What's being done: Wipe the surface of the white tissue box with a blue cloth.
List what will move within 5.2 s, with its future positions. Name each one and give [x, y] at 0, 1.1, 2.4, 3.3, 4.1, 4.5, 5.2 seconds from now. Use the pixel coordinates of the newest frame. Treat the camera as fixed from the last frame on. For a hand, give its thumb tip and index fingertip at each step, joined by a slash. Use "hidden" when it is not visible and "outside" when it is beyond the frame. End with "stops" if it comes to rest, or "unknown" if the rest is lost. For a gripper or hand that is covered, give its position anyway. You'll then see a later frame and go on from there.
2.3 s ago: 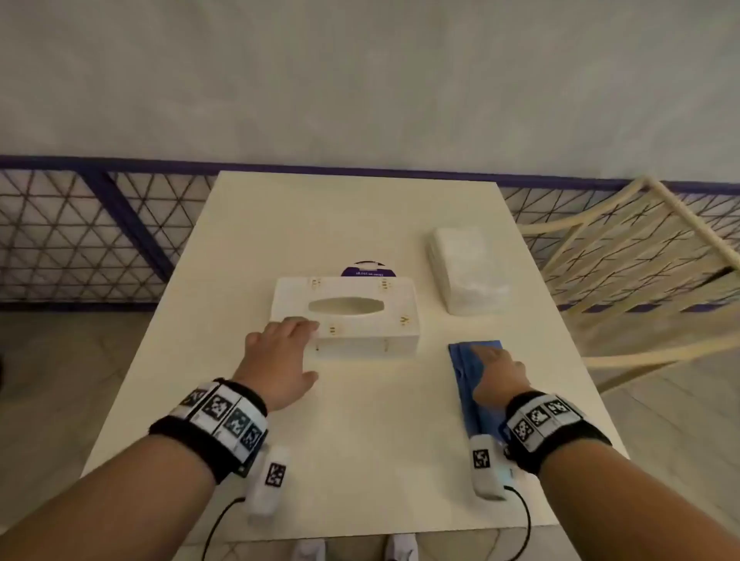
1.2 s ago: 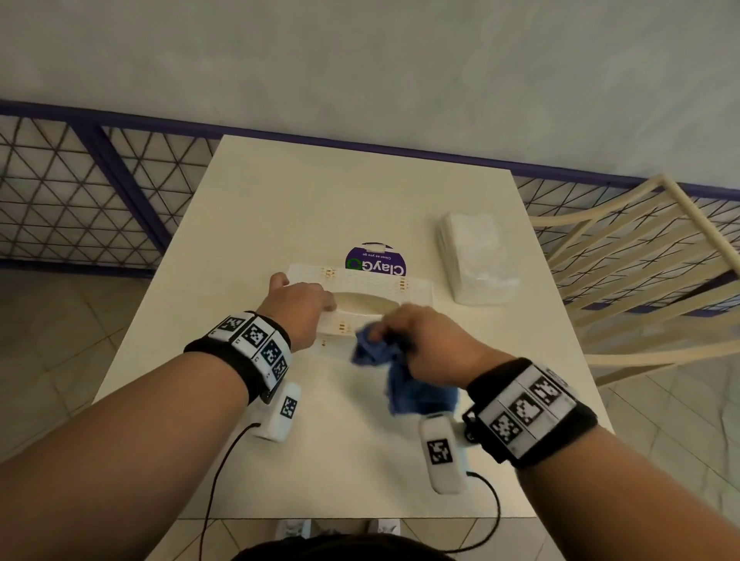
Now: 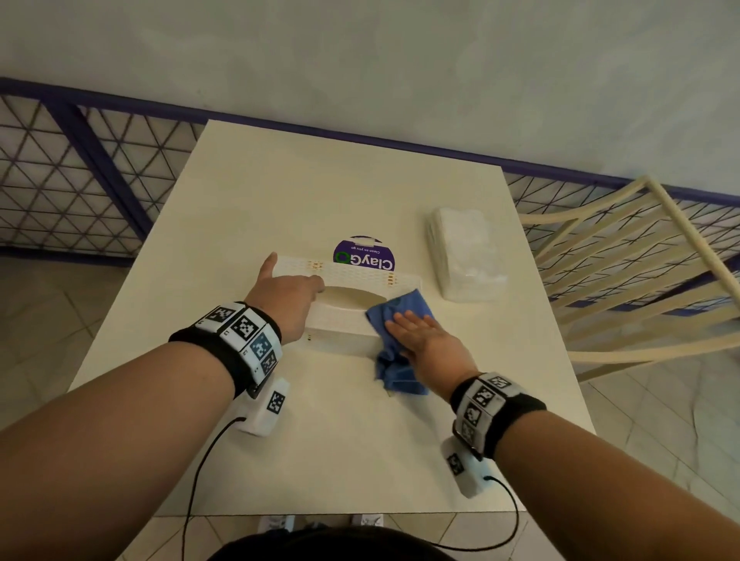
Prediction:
white tissue box: [347, 305] [338, 310] [343, 306] [361, 315] [360, 314] [361, 306] [339, 333]
blue cloth: [398, 338] [436, 316] [390, 355] [386, 276] [386, 269] [371, 336] [415, 333]
left hand: [289, 315]/[323, 287] [325, 328]/[356, 297] [381, 368]/[365, 322] [356, 374]/[351, 332] [352, 377]/[345, 334] [353, 374]/[346, 332] [356, 366]/[357, 343]
right hand: [399, 352]/[386, 312] [455, 314]/[441, 280] [388, 373]/[378, 341] [379, 290]/[386, 263] [376, 280]/[389, 254] [368, 352]/[374, 318] [419, 347]/[420, 321]

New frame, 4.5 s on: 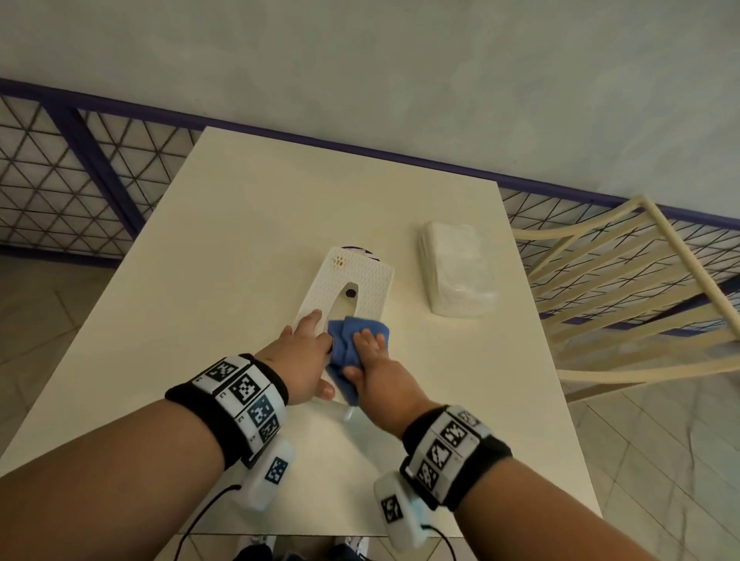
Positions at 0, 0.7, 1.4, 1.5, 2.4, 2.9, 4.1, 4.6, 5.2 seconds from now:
white tissue box: [345, 318] [320, 345] [319, 345] [319, 343] [326, 345] [325, 337] [339, 353] [344, 351] [347, 353]
blue cloth: [354, 349] [399, 348] [385, 345] [378, 324] [386, 331] [286, 312] [294, 353] [385, 342] [302, 345]
left hand: [333, 389]/[330, 345] [337, 381]/[340, 356] [331, 376]/[336, 356] [331, 375]/[339, 348] [334, 374]/[321, 341] [260, 363]/[269, 316] [271, 382]/[270, 321] [285, 382]/[280, 316] [279, 384]/[279, 331]
right hand: [349, 366]/[357, 331] [401, 363]/[405, 336] [380, 365]/[383, 328] [372, 342]/[378, 307] [386, 344]/[381, 319] [286, 333]/[285, 301] [290, 380]/[283, 343] [406, 342]/[397, 322] [303, 370]/[294, 338]

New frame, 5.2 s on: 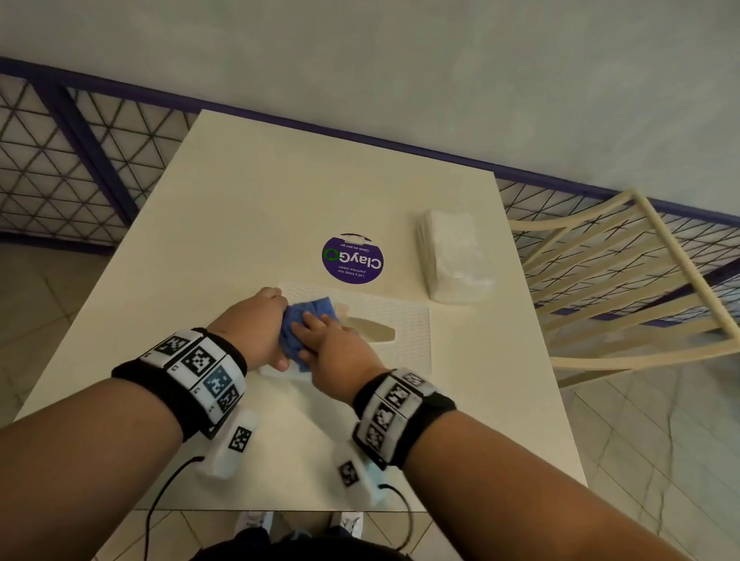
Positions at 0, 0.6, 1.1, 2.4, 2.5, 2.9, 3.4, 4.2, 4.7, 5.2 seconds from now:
white tissue box: [349, 335] [349, 331] [358, 335] [381, 310] [375, 315] [364, 341] [339, 307] [346, 270] [353, 275] [376, 285]
blue cloth: [305, 327] [407, 328] [478, 360] [406, 295] [382, 326] [449, 299] [426, 331] [407, 287] [429, 296] [405, 338]
left hand: [282, 365]/[282, 314] [293, 360]/[280, 307] [347, 371]/[354, 321] [372, 301]/[392, 274] [373, 309]/[392, 281] [345, 338]/[377, 312] [392, 429]/[395, 322] [366, 325]/[362, 271] [347, 337]/[347, 278] [342, 369]/[350, 282]
right hand: [306, 352]/[297, 321] [402, 345]/[400, 316] [492, 351]/[482, 342] [396, 319]/[422, 277] [369, 355]/[393, 307] [458, 266]/[438, 282] [410, 310]/[420, 292] [373, 308]/[413, 264] [434, 278]/[431, 254] [400, 289]/[403, 302]

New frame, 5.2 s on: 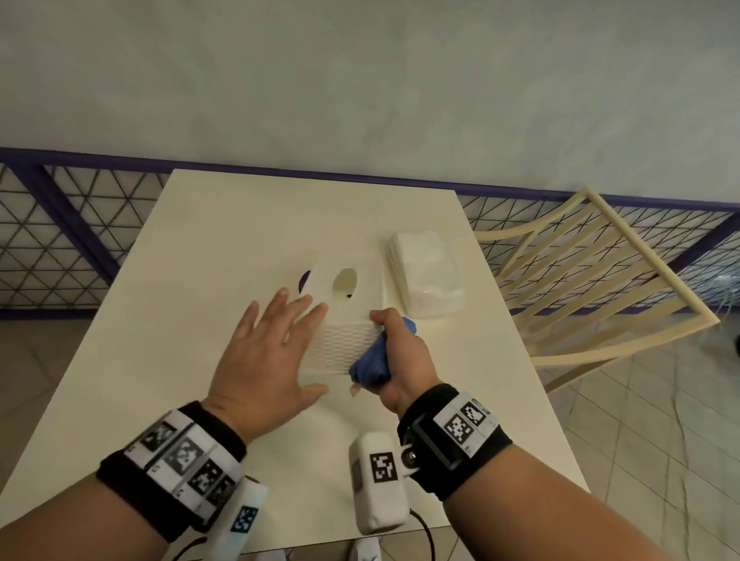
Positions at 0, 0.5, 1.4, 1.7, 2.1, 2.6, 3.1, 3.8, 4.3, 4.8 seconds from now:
white tissue box: [343, 310] [320, 279] [331, 315] [336, 311] [346, 307] [355, 329] [333, 333] [327, 333] [344, 320] [330, 307]
blue cloth: [377, 356] [330, 342] [376, 288] [354, 297] [314, 305] [327, 308] [396, 298] [433, 304] [383, 306] [366, 272]
left hand: [320, 395]/[317, 310] [289, 332]/[276, 289] [298, 360]/[272, 302] [298, 361]/[269, 299] [308, 352]/[285, 291] [306, 366]/[294, 303] [295, 379]/[278, 312] [255, 390]/[241, 310] [340, 379]/[331, 269] [318, 350]/[310, 282]
right hand: [363, 311]/[372, 323] [309, 328]/[342, 307] [354, 306]/[373, 270] [344, 324]/[345, 283] [295, 339]/[294, 294] [303, 334]/[303, 293] [377, 309]/[385, 281] [405, 358]/[417, 275] [365, 351]/[366, 274] [380, 290]/[369, 252]

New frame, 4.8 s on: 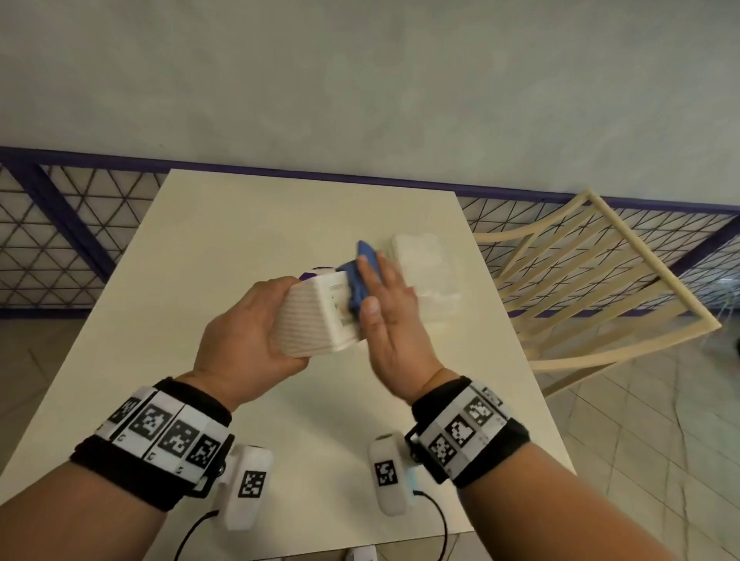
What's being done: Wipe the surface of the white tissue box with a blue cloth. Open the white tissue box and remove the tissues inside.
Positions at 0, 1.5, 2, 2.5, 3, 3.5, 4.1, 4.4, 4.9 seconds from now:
white tissue box: [324, 312] [275, 343] [293, 334] [297, 338] [300, 335] [300, 335] [284, 336] [285, 334] [290, 287]
blue cloth: [360, 278] [434, 366] [417, 384] [454, 401] [449, 408] [431, 453] stops
left hand: [310, 356]/[302, 287] [306, 384]/[329, 345] [319, 383]/[347, 342] [323, 378]/[350, 340] [301, 397]/[297, 349] [203, 460]/[192, 414] [290, 436]/[287, 408] [296, 413]/[292, 391] [233, 442]/[245, 414]
right hand: [373, 296]/[363, 256] [439, 359]/[452, 349] [423, 370]/[438, 362] [482, 390]/[471, 371] [460, 374]/[460, 348] [425, 402]/[419, 365] [314, 381]/[278, 296] [312, 370]/[276, 289] [314, 320]/[294, 242]

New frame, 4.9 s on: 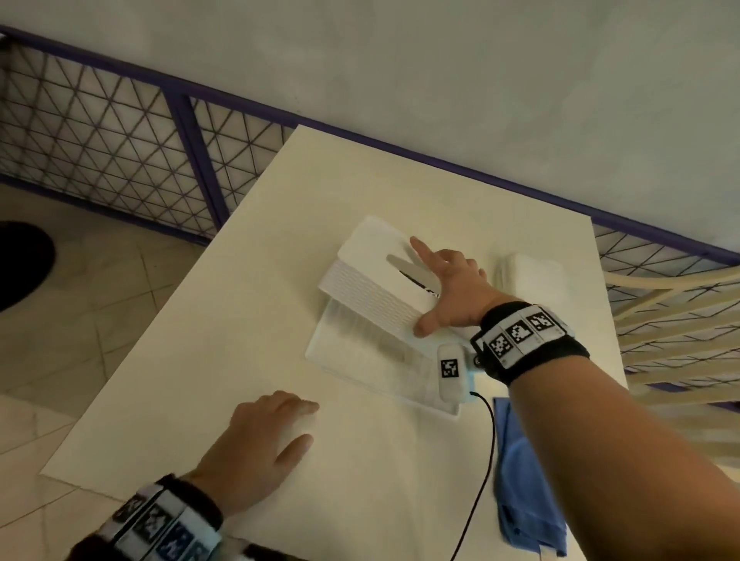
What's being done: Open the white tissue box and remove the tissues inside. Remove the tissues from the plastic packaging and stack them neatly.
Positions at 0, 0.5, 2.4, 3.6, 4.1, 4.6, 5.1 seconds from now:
white tissue box: [399, 287] hidden [326, 254] stops
plastic-wrapped tissue pack: [534, 283] [534, 283] hidden [265, 450] [249, 447] stops

